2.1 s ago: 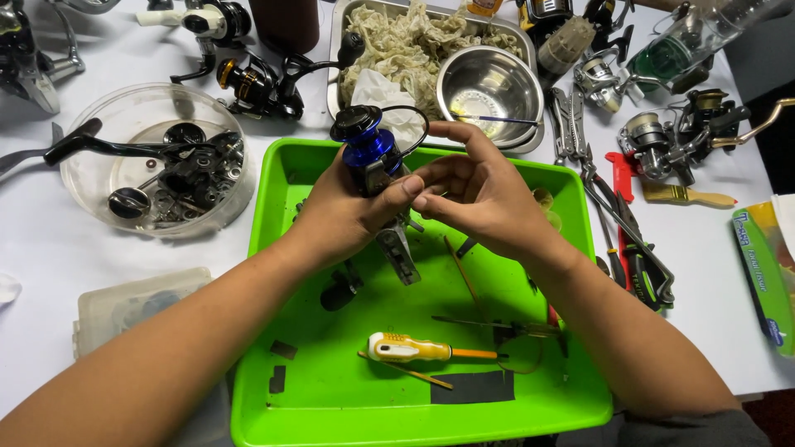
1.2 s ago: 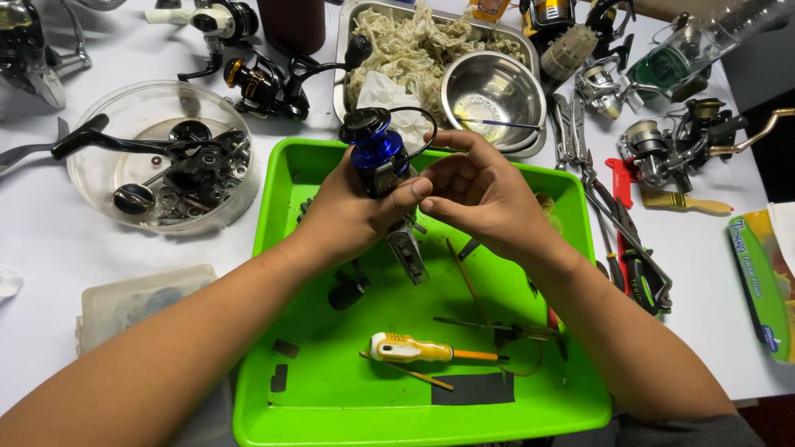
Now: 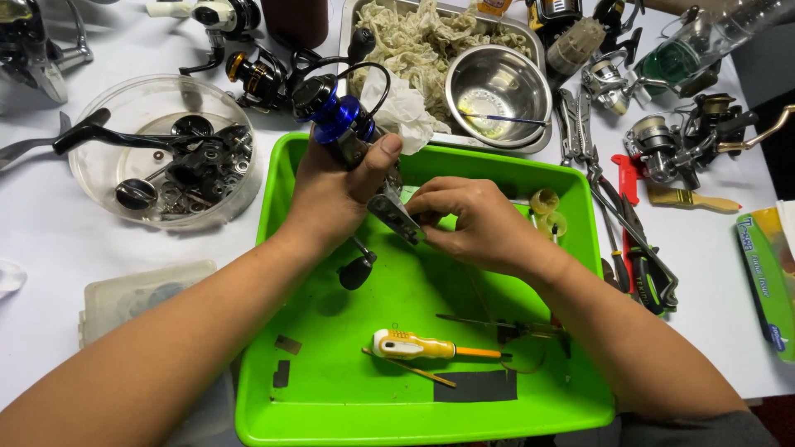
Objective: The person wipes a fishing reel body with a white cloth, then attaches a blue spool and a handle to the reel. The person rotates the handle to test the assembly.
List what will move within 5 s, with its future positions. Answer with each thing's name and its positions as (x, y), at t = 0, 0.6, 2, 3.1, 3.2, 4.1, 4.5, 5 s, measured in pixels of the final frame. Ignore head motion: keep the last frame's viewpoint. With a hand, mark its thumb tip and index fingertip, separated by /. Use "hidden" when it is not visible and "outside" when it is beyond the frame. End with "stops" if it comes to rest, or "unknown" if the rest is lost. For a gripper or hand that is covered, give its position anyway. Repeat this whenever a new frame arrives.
fishing reel with blue spool: (352, 147) (352, 147) (363, 157) (373, 158) (375, 159) (382, 166) (381, 170) (386, 175)
small black screw cap: hidden hidden (437, 174) (441, 163) (441, 164) (439, 180) (428, 188) (429, 189)
left hand: (398, 142)/(362, 136) (399, 142)/(361, 136) (387, 143)/(411, 158) (391, 150)/(434, 154) (393, 151)/(433, 154) (416, 165)/(418, 176) (410, 177)/(405, 176) (426, 188)/(405, 173)
right hand: (419, 226)/(402, 211) (423, 240)/(404, 221) (443, 177)/(438, 152) (442, 175)/(445, 144) (440, 177)/(443, 145) (440, 190)/(444, 165) (434, 195)/(431, 176) (433, 194)/(428, 175)

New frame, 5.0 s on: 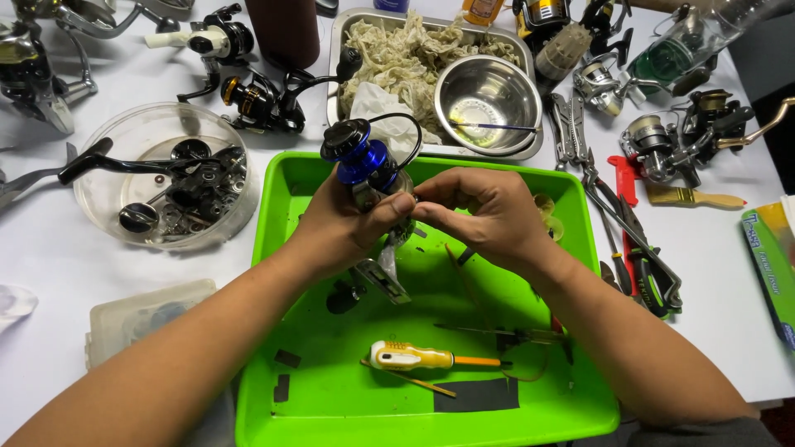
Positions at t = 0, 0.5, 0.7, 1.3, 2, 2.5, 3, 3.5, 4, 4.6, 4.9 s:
small black screw cap: (415, 201) (415, 199) (415, 200) (417, 200) (416, 201) (420, 206) (421, 210) stops
left hand: (414, 200)/(395, 185) (412, 193)/(390, 180) (412, 194)/(391, 180) (415, 197)/(393, 184) (420, 201)/(396, 187) (426, 203)/(399, 186) (424, 209)/(399, 190) (426, 212)/(401, 189) (427, 219)/(405, 204) (425, 217)/(402, 194) (424, 215)/(401, 196)
right hand: (419, 206)/(413, 188) (418, 205)/(410, 184) (420, 204)/(411, 189) (421, 198)/(418, 197) (419, 206)/(416, 196) (420, 215)/(417, 194) (415, 227)/(420, 210) (414, 238)/(421, 213) (411, 247)/(433, 234) (425, 215)/(427, 217) (439, 187)/(433, 233)

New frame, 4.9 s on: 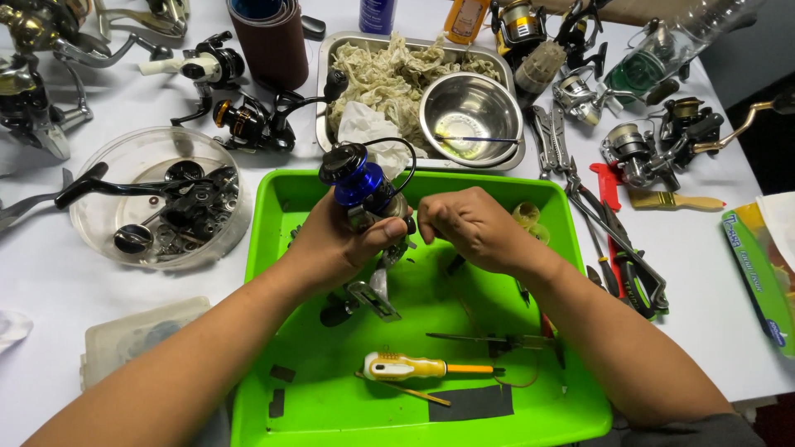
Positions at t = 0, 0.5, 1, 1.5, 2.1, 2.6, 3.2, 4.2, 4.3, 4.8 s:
left hand: (411, 227)/(390, 209) (413, 229)/(392, 208) (410, 228)/(389, 208) (413, 237)/(395, 221) (414, 239)/(394, 217) (414, 238)/(397, 214) stops
right hand: (423, 199)/(421, 244) (413, 211)/(414, 238) (406, 236)/(414, 225) (408, 239)/(418, 235) (409, 242)/(421, 240) (408, 251)/(417, 231) (410, 237)/(420, 239) (410, 243)/(420, 233) (413, 240)/(418, 232) (411, 234)/(415, 232)

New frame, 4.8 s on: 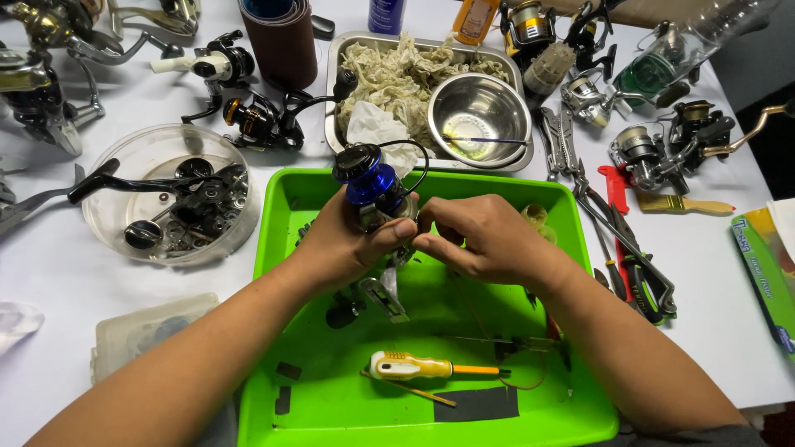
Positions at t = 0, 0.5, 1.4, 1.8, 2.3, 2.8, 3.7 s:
left hand: (427, 228)/(409, 210) (429, 228)/(414, 206) (423, 241)/(409, 187) (423, 237)/(408, 187) (421, 245)/(407, 186) (418, 230)/(405, 178) (423, 236)/(408, 178)

